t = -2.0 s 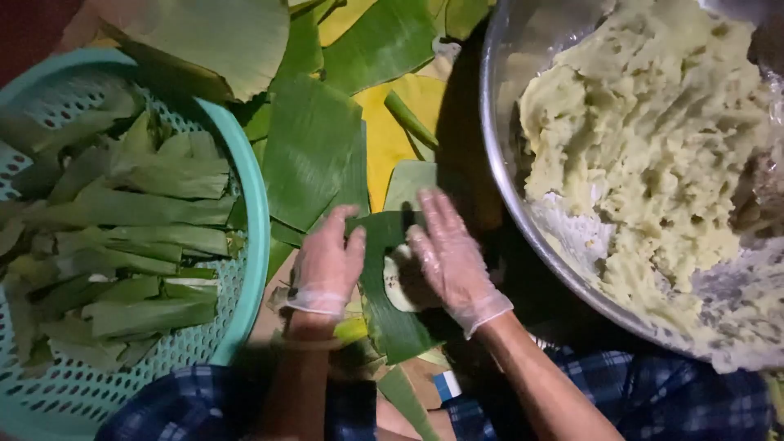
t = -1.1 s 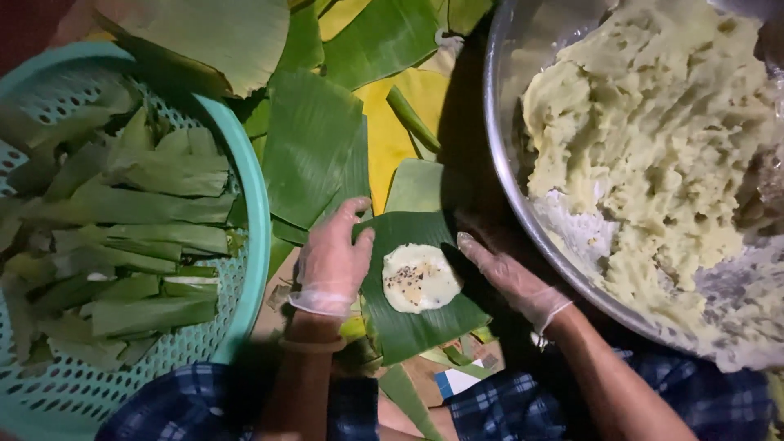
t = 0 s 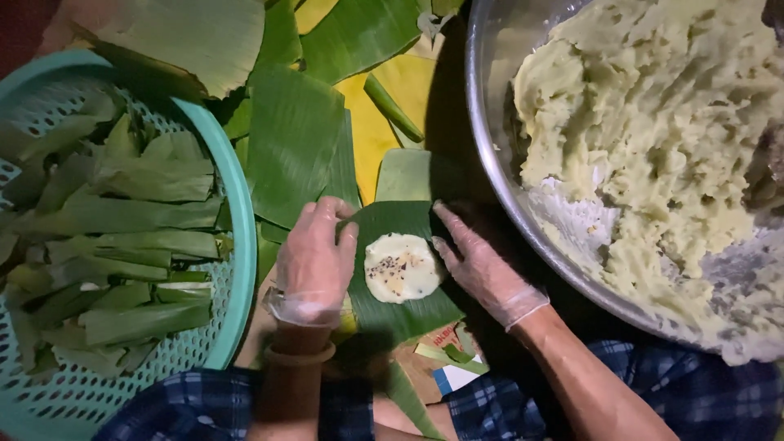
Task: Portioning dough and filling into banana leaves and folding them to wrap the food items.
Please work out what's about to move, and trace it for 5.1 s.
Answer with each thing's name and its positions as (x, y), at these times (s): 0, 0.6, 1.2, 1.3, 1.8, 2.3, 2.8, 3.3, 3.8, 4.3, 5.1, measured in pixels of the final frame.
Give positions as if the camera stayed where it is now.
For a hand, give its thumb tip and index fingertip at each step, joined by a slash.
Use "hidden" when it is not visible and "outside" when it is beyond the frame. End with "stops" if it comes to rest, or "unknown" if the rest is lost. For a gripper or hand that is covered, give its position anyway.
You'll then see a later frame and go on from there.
left hand: (350, 230)/(348, 215) (365, 241)/(363, 229) (369, 246)/(365, 233) (370, 248)/(364, 234) (368, 249)/(366, 235) (373, 254)/(368, 242) (376, 255)/(370, 241) (381, 255)/(372, 241) (381, 250)/(371, 240) stops

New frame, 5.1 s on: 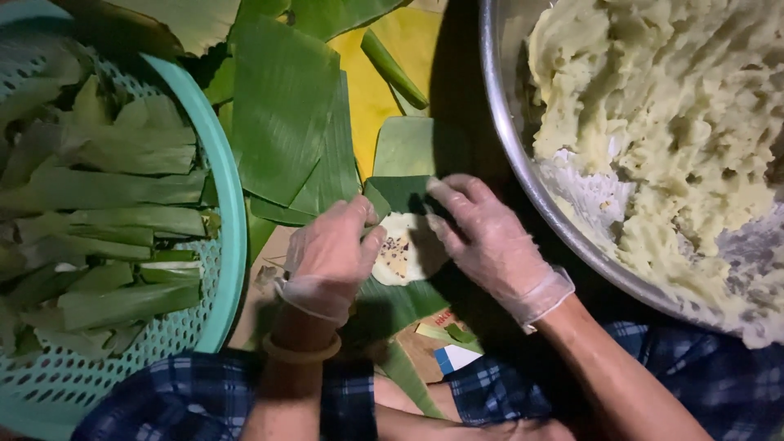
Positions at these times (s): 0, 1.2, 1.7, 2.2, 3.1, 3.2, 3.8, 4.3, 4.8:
banana leaf wrapper: (401, 260) (419, 251) (400, 266) (404, 253) (399, 243) (403, 256) (389, 268) (389, 261) (396, 267)
flat speckled dough patty: (404, 249) (416, 246) (401, 249) (407, 265) (409, 265) (420, 255) hidden hidden hidden
left hand: (378, 231)/(371, 223) (364, 235)/(354, 218) (359, 209)/(350, 186) (367, 227)/(364, 231) (370, 275)/(379, 283) (366, 280)/(359, 278) (362, 259)/(348, 265) (334, 358)/(339, 356) (375, 266)/(363, 267)
right hand: (434, 230)/(428, 187) (463, 162)/(454, 154) (387, 209)/(380, 164) (441, 235)/(428, 221) (428, 320)/(422, 272) (441, 275)/(454, 270) (357, 226)/(364, 181) (375, 220)/(377, 181) (374, 233)/(375, 184)

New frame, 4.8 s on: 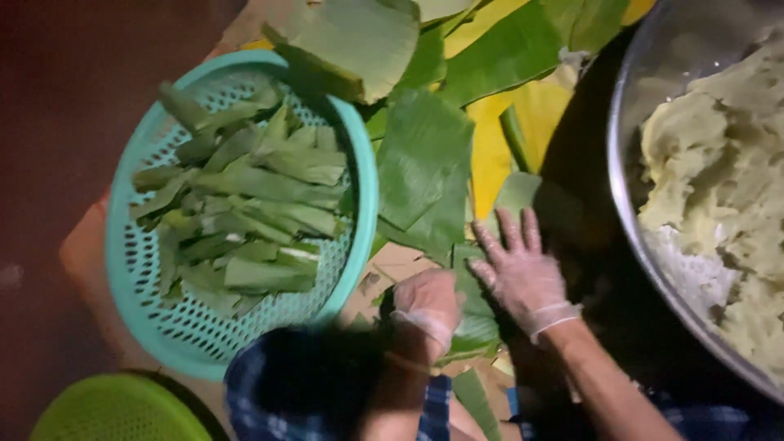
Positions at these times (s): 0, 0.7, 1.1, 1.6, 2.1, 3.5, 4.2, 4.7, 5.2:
banana leaf wrapper: (473, 304) (475, 331) (490, 315) (462, 316) (475, 306) (379, 232) stops
square green banana leaf: (517, 251) (517, 251) (517, 251) (517, 251) (517, 251) (523, 257) (537, 265) (535, 260) (517, 253)
lump of pale dough: hidden hidden hidden hidden hidden hidden outside (649, 316) (521, 255)
left hand: (458, 297)/(445, 295) (474, 282)/(466, 272) (474, 271)/(473, 259) (441, 316)/(434, 250) (468, 310)/(465, 272) (486, 252)/(463, 229) (486, 252)/(474, 229) (514, 257)/(523, 246) (505, 260)/(509, 253)
right hand: (472, 265)/(480, 224) (499, 295)/(511, 302) (518, 312)/(510, 262) (487, 305)/(501, 263) (503, 316)/(500, 302) (673, 281)/(681, 281) outside (683, 325)/(653, 314) (524, 282)/(531, 230)

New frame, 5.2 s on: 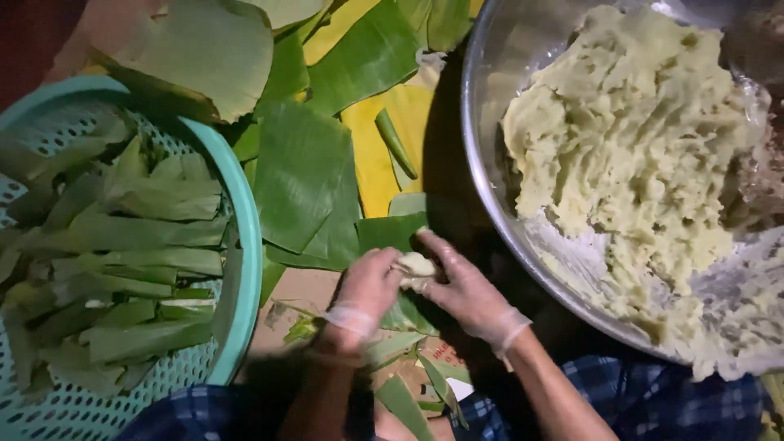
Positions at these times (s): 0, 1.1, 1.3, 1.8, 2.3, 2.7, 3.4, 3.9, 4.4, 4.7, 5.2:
lump of pale dough: (414, 266) (389, 279) (374, 292) (431, 273) (422, 284) (420, 280) (418, 279) (426, 275) (414, 276) stops
pinch of brown filling: hidden hidden hidden hidden hidden (421, 299) (410, 276) (423, 278) stops
left hand: (401, 273)/(405, 264) (380, 274)/(378, 262) (365, 290)/(365, 270) (432, 270)/(421, 265) (408, 289)/(411, 260) (404, 285)/(409, 265) (410, 292)/(410, 266) (423, 285)/(422, 277) (409, 286)/(406, 278) (415, 281)/(414, 242) (414, 285)/(416, 261)
right hand: (418, 294)/(417, 239) outside outside (776, 154)/(776, 154) unknown

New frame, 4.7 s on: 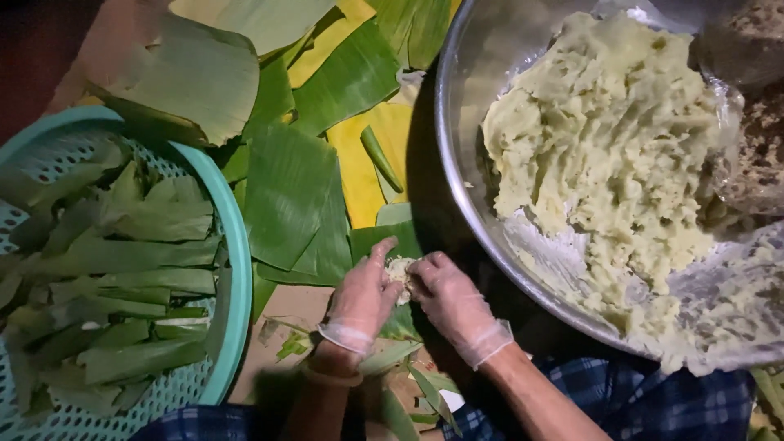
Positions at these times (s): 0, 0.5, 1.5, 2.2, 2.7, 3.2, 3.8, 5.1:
left hand: (399, 286)/(398, 248) (399, 290)/(401, 266) (396, 285)/(397, 265) (397, 286)/(397, 266) (395, 284)/(395, 266) stops

